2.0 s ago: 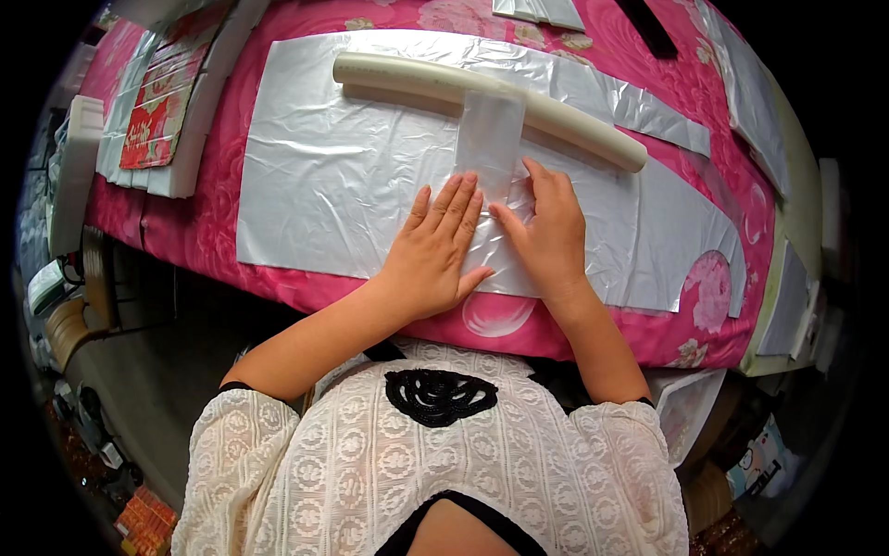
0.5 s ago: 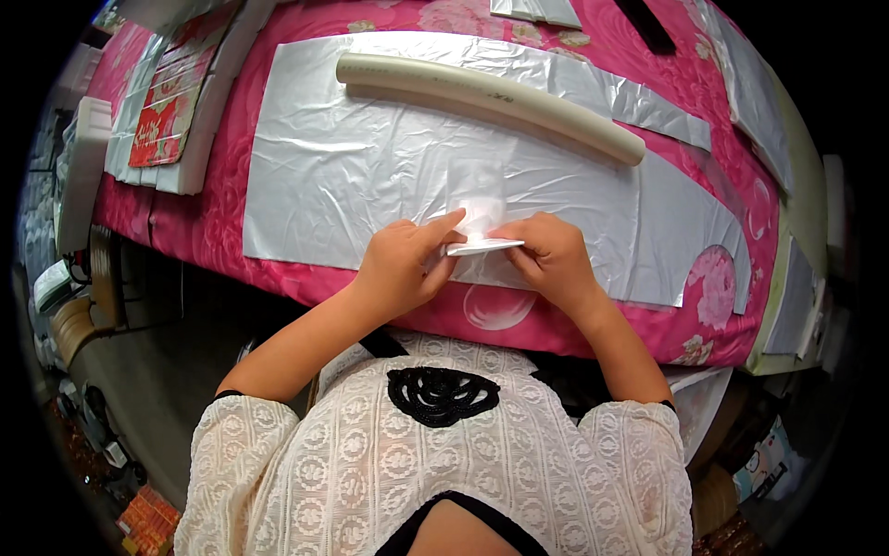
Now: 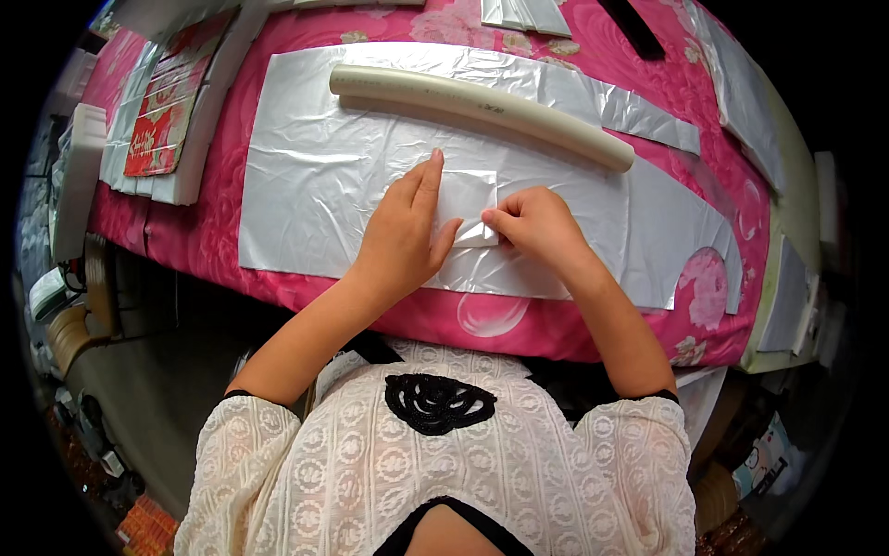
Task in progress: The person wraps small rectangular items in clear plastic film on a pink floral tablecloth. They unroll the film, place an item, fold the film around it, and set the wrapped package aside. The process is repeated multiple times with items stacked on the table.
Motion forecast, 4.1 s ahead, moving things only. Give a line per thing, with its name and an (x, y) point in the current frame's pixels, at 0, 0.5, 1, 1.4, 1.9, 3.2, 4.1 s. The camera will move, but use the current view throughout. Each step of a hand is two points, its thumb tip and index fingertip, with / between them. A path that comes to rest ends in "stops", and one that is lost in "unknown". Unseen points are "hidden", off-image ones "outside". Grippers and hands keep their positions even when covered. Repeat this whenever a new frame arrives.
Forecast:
folded translucent plastic bag: (468, 208) (476, 213) (437, 214) (504, 106) (562, 22) hidden hidden
small stack of folded plastic bags: (525, 14) (525, 14) (525, 14) (525, 14) (525, 14) (488, 174) outside
left hand: (456, 226)/(440, 154) (498, 264)/(469, 172) (389, 321)/(399, 319) (366, 339)/(364, 330) (416, 180)/(425, 127) (511, 207)/(466, 116) (474, 238)/(446, 160)
right hand: (488, 215)/(500, 236) (488, 240)/(505, 236) (403, 245)/(402, 185) (364, 331)/(350, 308) (567, 22)/(571, 24) (487, 207)/(508, 140) outside

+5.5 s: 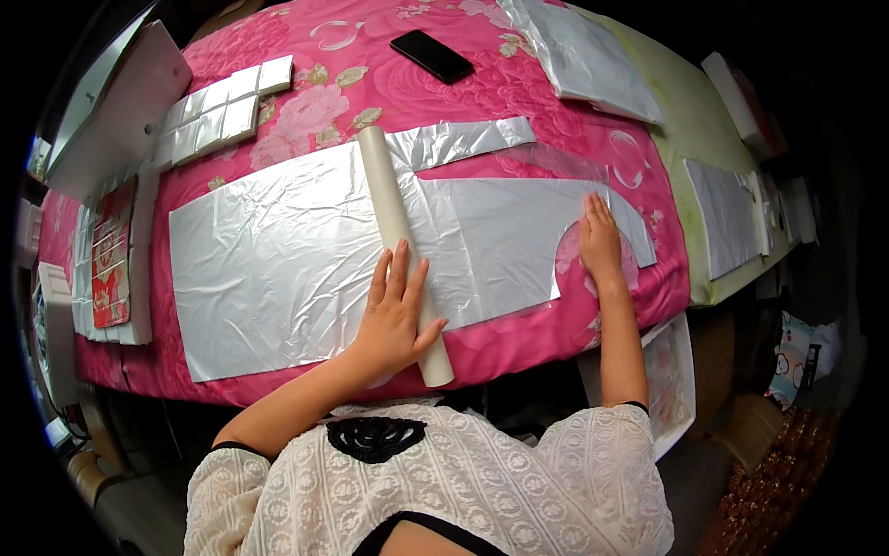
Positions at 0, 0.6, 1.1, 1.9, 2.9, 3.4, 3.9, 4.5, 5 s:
cream plastic pipe: (404, 257) (411, 261) (415, 265) (402, 259) (423, 271) (427, 275) (414, 273) stops
translucent plastic bag: (361, 243) (371, 251) (374, 259) (285, 278) (326, 249) (349, 251) (340, 246) (335, 245) (291, 253)
left hand: (437, 321)/(423, 260) (445, 329)/(429, 269) (448, 333)/(433, 273) (412, 296)/(417, 303) (276, 265)/(261, 233) (404, 278)/(396, 235) (406, 283)/(394, 238) (407, 291)/(394, 242) (362, 263)/(343, 218)
right hand: (580, 221)/(586, 197) (612, 214)/(618, 202) (621, 221)/(627, 217) (387, 372)/(386, 350) (446, 368)/(465, 358) (439, 381)/(466, 370) (407, 154)/(400, 169) (591, 120)/(582, 112) (409, 133)/(406, 77)

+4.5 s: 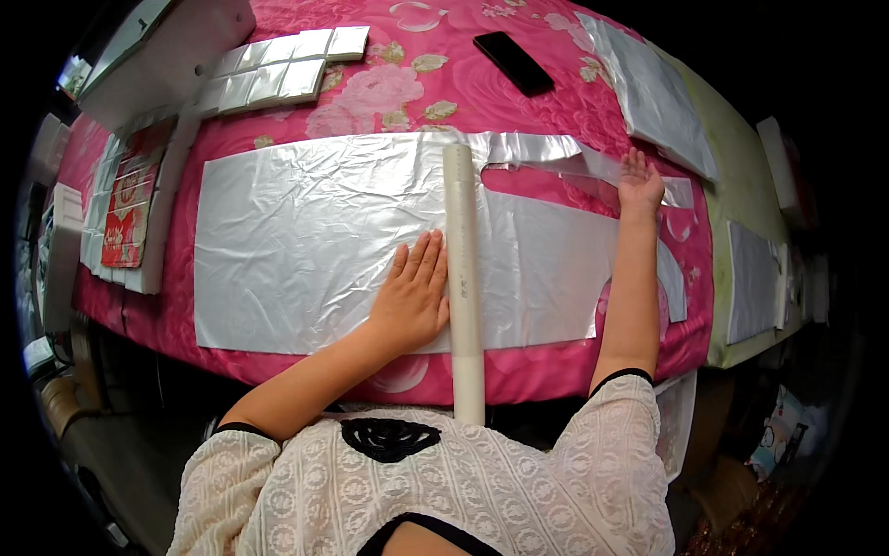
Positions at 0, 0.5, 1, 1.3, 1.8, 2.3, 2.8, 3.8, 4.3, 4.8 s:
cream plastic pipe: (464, 282) (464, 282) (464, 282) (464, 282) (464, 282) (464, 282) (408, 291) (224, 297) (235, 272) (301, 251)
translucent plastic bag: (382, 234) (335, 237) (333, 227) (340, 240) (370, 232) (366, 240) (341, 255) (217, 265) (228, 248) (303, 222)
left hand: (447, 299)/(446, 246) (411, 261)/(400, 209) (202, 253)/(210, 233) (297, 274)/(291, 234) (421, 267)/(405, 213) (441, 231)/(450, 193) (308, 234)/(302, 193) (256, 388)/(240, 354) (273, 389)/(281, 357) (286, 336)/(273, 304)
right hand: (657, 166)/(650, 156) (507, 143)/(513, 82) (251, 339)/(236, 275) (441, 190)/(408, 149) (574, 166)/(569, 157) (543, 256)/(556, 216) (371, 340)/(353, 293) (206, 268)/(216, 211) (194, 234)/(215, 201) (258, 256)/(284, 225)

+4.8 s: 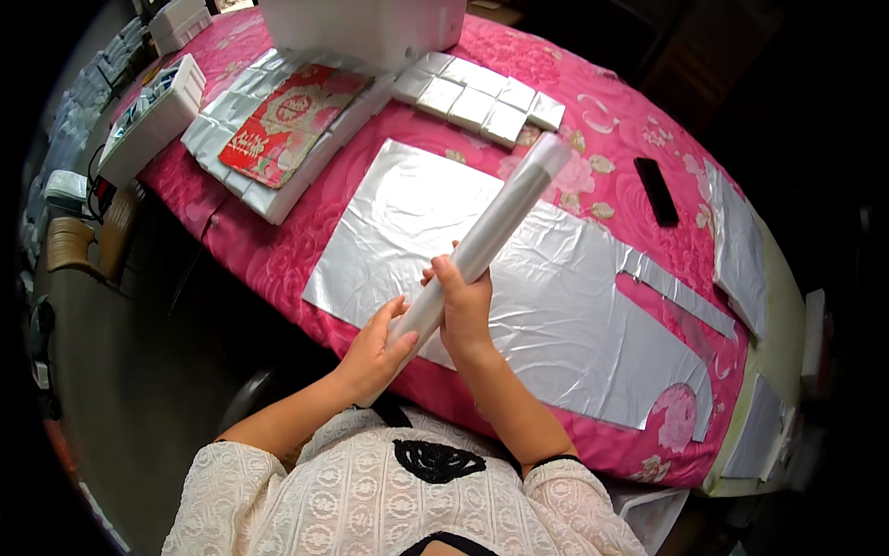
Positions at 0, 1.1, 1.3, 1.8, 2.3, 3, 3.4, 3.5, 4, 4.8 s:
cream plastic pipe: (461, 270) (465, 286) (448, 307) (411, 352) (414, 359) (476, 349) (508, 334) (508, 334) (540, 322) (547, 252)
translucent plastic bag: (479, 247) (489, 259) (471, 283) (447, 326) (466, 320) (517, 309) (527, 301) (529, 300) (518, 313) (513, 317)
left hand: (411, 336)/(400, 301) (435, 351)/(428, 322) (423, 365)/(421, 355) (366, 411)/(386, 403) (360, 417)/(378, 405) (436, 354)/(454, 320) (469, 426)/(505, 374) (468, 431)/(503, 376) (470, 437)/(504, 382) (476, 441)/(506, 394)
right hand: (438, 257)/(456, 241) (450, 270)/(466, 257) (463, 267)/(472, 254) (533, 248)/(528, 249) (551, 253)/(550, 258) (576, 237)/(575, 240) (572, 232)/(571, 235) (583, 221)/(582, 223) (550, 338)/(556, 304) (548, 273)/(546, 244)

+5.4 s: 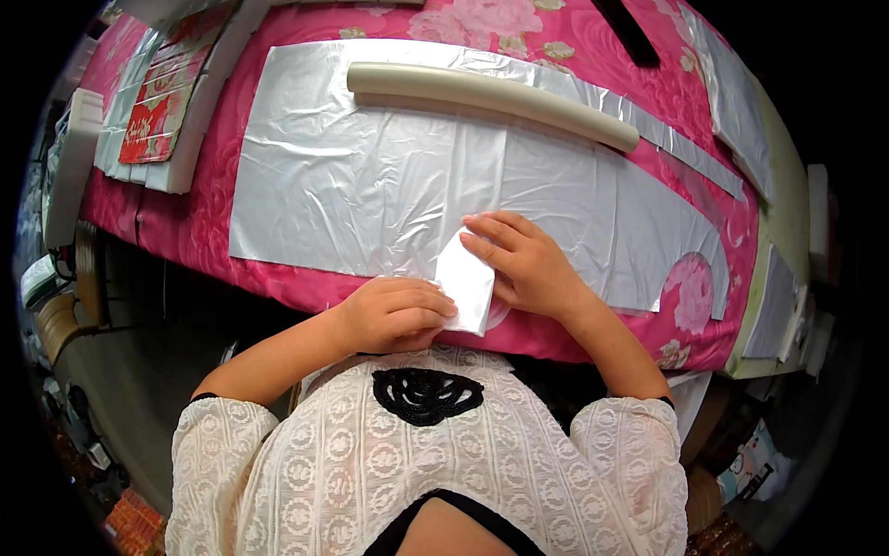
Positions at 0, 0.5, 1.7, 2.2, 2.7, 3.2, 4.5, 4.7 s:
translucent plastic bag: (469, 243) (479, 235) (475, 230) (474, 236) (476, 259) (479, 249) (481, 178) (487, 189)
left hand: (436, 343)/(443, 318) (440, 270)/(472, 227) (464, 247)/(493, 196) (437, 327)/(455, 311) (444, 308)/(468, 273) (439, 260)/(473, 230) (460, 229)/(467, 212) (460, 245)/(464, 231)
right hand: (495, 261)/(466, 237) (484, 252)/(473, 228) (464, 365)/(440, 299) (510, 268)/(478, 246) (486, 257)/(473, 233) (504, 252)/(491, 235) (507, 203)/(492, 170) (514, 202)/(493, 180)

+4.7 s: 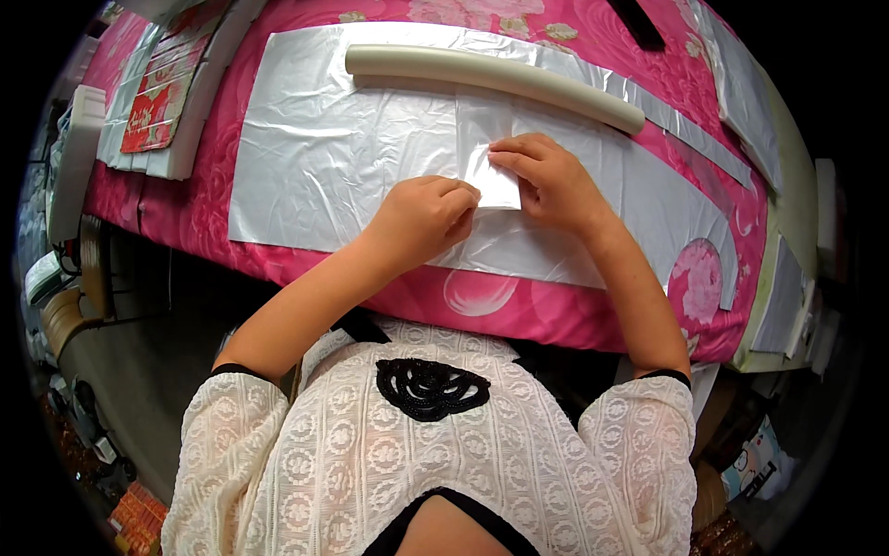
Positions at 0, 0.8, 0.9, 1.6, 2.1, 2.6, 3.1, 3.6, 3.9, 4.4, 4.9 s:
cream plastic pipe: (497, 74) (497, 74) (497, 74) (497, 74) (497, 74) (497, 74) (497, 74) (497, 74) (497, 74) (511, 111) (570, 203)
translucent plastic bag: (489, 170) (481, 211) (479, 194) (480, 184) (478, 190) (462, 170) (462, 121) (461, 69) outside outside outside
left hand: (462, 227)/(466, 212) (469, 271)/(470, 214) (468, 235)/(454, 190) (507, 230)/(484, 150) (512, 235)/(471, 143) (394, 299)/(405, 298) (368, 306)/(369, 304) (370, 275)/(371, 231) (385, 274)/(390, 231) (434, 258)/(445, 199) (559, 262)/(577, 191)
right hand: (517, 182)/(495, 159) (505, 227)/(498, 216) (500, 209)/(501, 209) (494, 181)/(509, 209) (501, 208)/(519, 202) (422, 182)/(434, 133) (370, 299)/(364, 274) (489, 80)/(489, 81) (517, 1)/(527, 7) (569, 183)/(587, 154) (678, 227)/(690, 206)

